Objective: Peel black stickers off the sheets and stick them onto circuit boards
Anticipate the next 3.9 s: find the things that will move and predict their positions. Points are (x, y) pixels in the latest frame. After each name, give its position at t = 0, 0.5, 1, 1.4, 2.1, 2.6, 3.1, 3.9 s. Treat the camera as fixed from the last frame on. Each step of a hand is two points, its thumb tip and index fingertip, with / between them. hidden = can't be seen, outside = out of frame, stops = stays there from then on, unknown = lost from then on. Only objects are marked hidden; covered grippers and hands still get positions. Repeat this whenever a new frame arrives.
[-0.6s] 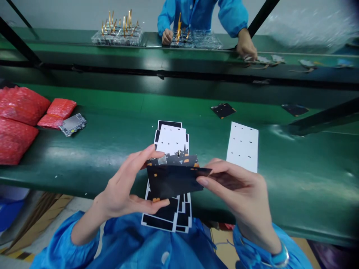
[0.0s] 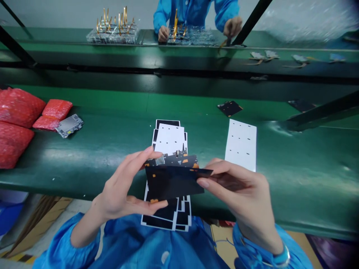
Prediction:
black sticker: (176, 182) (177, 173) (169, 103) stops
circuit board: (172, 164) (178, 167) (169, 103) stops
white sheet with black stickers: (169, 148) (169, 148) (165, 155) (170, 147) (162, 151) (167, 162) (165, 154) (165, 154)
black sticker: hidden hidden (164, 177) (168, 164) (167, 172) (176, 157) (158, 175) (191, 158)
circuit board: (70, 126) (70, 126) (70, 126) (70, 126) (70, 126) (70, 126) (70, 126) (111, 146)
left hand: (164, 198)/(152, 146) (160, 190)/(169, 180) (164, 134)/(159, 115) (154, 180)/(155, 184) (162, 187)/(165, 189) (153, 188)/(155, 178) (153, 191)/(152, 170) (107, 137)/(100, 130)
right hand: (195, 178)/(204, 181) (198, 170)/(192, 175) (159, 192)/(157, 164) (166, 179)/(168, 150) (168, 181)/(164, 183) (187, 169)/(181, 168) (171, 169)/(176, 175) (204, 167)/(208, 165)

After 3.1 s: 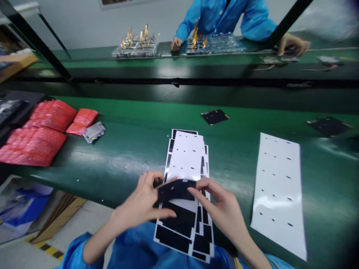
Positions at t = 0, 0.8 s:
black sticker: (177, 191) (216, 176)
circuit board: (94, 132) (128, 153)
left hand: (170, 207)/(169, 183) (125, 144)/(119, 137)
right hand: (191, 186)/(197, 194) (232, 189)/(237, 186)

